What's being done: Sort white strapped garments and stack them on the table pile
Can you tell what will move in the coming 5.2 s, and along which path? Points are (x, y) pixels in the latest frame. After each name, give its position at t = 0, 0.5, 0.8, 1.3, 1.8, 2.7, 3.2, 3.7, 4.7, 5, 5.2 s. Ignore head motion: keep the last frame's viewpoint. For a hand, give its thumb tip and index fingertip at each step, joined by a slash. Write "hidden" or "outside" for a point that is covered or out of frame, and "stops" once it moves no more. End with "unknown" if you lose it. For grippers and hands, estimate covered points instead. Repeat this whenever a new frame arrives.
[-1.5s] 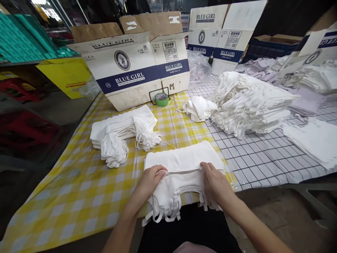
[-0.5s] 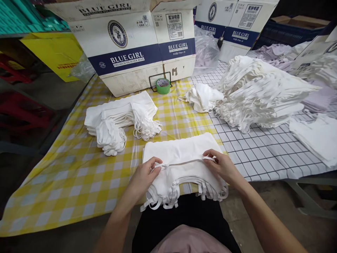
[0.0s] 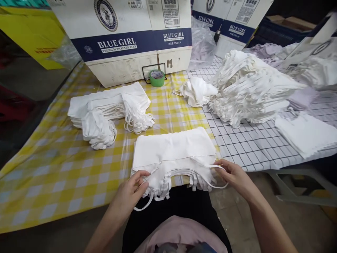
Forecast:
white strapped camisole: (175, 153) (173, 152) (174, 153) (170, 154) (171, 153) (154, 142) (89, 128) (96, 99) (105, 104) (107, 101) (107, 101)
left hand: (149, 182)/(149, 177) (148, 182)/(148, 179) (138, 147)/(134, 145) (139, 144)/(137, 142) (139, 138)/(133, 130) (86, 141)/(93, 137) outside (40, 87)/(45, 88) (81, 107)/(88, 103) (79, 99)/(87, 96) (87, 105)/(98, 104)
right hand: (216, 168)/(215, 168) (218, 182)/(215, 182) (214, 141)/(213, 140) (200, 134)/(201, 131) (201, 131)/(201, 133) (202, 116)/(200, 116) (145, 84)/(146, 86) (116, 68)/(122, 77) (121, 93)/(118, 91) (114, 89)/(111, 87) (113, 98)/(109, 99)

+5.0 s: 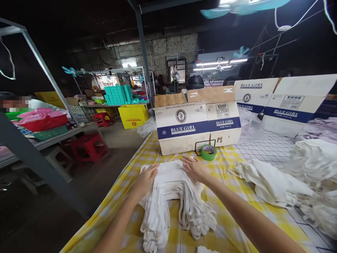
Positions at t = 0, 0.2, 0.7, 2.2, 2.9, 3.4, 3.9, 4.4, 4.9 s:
left hand: (157, 172)/(161, 167) (162, 179)/(167, 176) (159, 181)/(158, 170) (171, 188)/(159, 170) outside outside outside outside outside
right hand: (184, 165)/(180, 161) (182, 175)/(177, 172) (196, 187)/(189, 177) (189, 175)/(187, 164) outside outside outside outside unknown

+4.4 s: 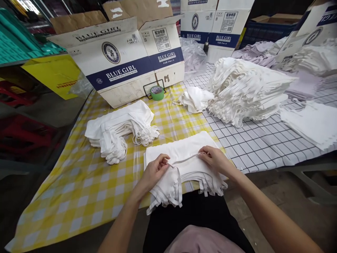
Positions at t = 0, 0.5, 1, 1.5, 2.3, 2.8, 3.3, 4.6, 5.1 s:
white strapped camisole: (183, 155) (182, 159) (181, 158) (181, 158) (178, 159) (177, 159) (178, 160) (108, 135) (114, 124)
left hand: (168, 165)/(169, 161) (169, 204)/(172, 198) (175, 209)/(179, 203) (145, 159)/(139, 155) (148, 150)/(146, 150) (146, 151)/(147, 146) (147, 149)/(147, 153) (53, 145)/(63, 141) (81, 126)/(80, 122)
right hand: (202, 154)/(200, 156) (218, 176)/(216, 164) (228, 179)/(223, 172) (219, 143)/(217, 139) (206, 135)/(205, 137) (207, 135)/(205, 134) (204, 136)/(205, 137) (140, 106)/(144, 109) (132, 104)/(134, 106)

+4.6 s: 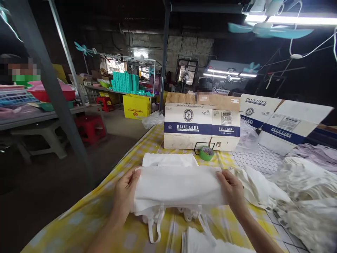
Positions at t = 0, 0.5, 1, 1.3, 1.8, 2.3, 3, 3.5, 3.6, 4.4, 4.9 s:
white strapped camisole: (180, 188) (169, 166) (168, 164) (169, 165) (173, 162) stops
white strapped camisole: (213, 244) (213, 244) (213, 244) (213, 244) (213, 244) (213, 244) outside outside outside outside outside
left hand: (140, 172)/(141, 168) (147, 154)/(147, 150) (149, 153)/(149, 150) (165, 164)/(168, 161) (164, 163)/(166, 157) outside outside outside outside outside outside
right hand: (218, 173)/(217, 175) (191, 154)/(190, 156) (192, 154)/(192, 153) (183, 159)/(179, 155) (196, 162)/(194, 155) outside outside outside outside outside outside

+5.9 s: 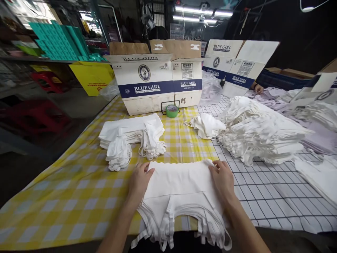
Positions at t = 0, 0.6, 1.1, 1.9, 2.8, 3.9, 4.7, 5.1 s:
white strapped camisole: (179, 185) (181, 186) (181, 186) (158, 163) (128, 130) (130, 127) stops
left hand: (152, 168)/(150, 166) (150, 166)/(150, 162) (152, 167)/(150, 169) (103, 161)/(102, 160) (100, 127)/(98, 120) (108, 129)/(109, 122) (176, 204)/(174, 194) (167, 210)/(175, 195)
right hand: (212, 166)/(212, 164) (212, 167)/(213, 168) (213, 167)/(214, 168) (205, 142)/(208, 144) (153, 119)/(153, 120) (150, 120)/(151, 115) (209, 199)/(208, 195) (208, 201)/(204, 192)

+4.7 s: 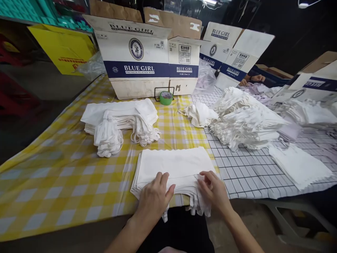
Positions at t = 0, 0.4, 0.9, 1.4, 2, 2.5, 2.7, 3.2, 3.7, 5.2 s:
white strapped camisole: (175, 170) (174, 170) (176, 167) (175, 167) (176, 170) (175, 169) (172, 169) (173, 170) (173, 172) (131, 142)
left hand: (171, 185)/(169, 177) (163, 191)/(169, 177) (164, 167)/(165, 169) (163, 164)/(163, 168) (160, 189)/(161, 180) (162, 188)/(162, 181) (158, 182)/(157, 176) (148, 156)/(142, 153) (145, 154)/(145, 150) (26, 131)/(37, 131)
right hand: (201, 179)/(200, 176) (200, 181)/(196, 174) (200, 167)/(196, 169) (197, 162)/(195, 166) (212, 180)/(209, 174) (222, 188)/(217, 183) (222, 187)/(218, 185) (206, 153)/(206, 152) (204, 152)/(204, 152) (166, 110)/(169, 119)

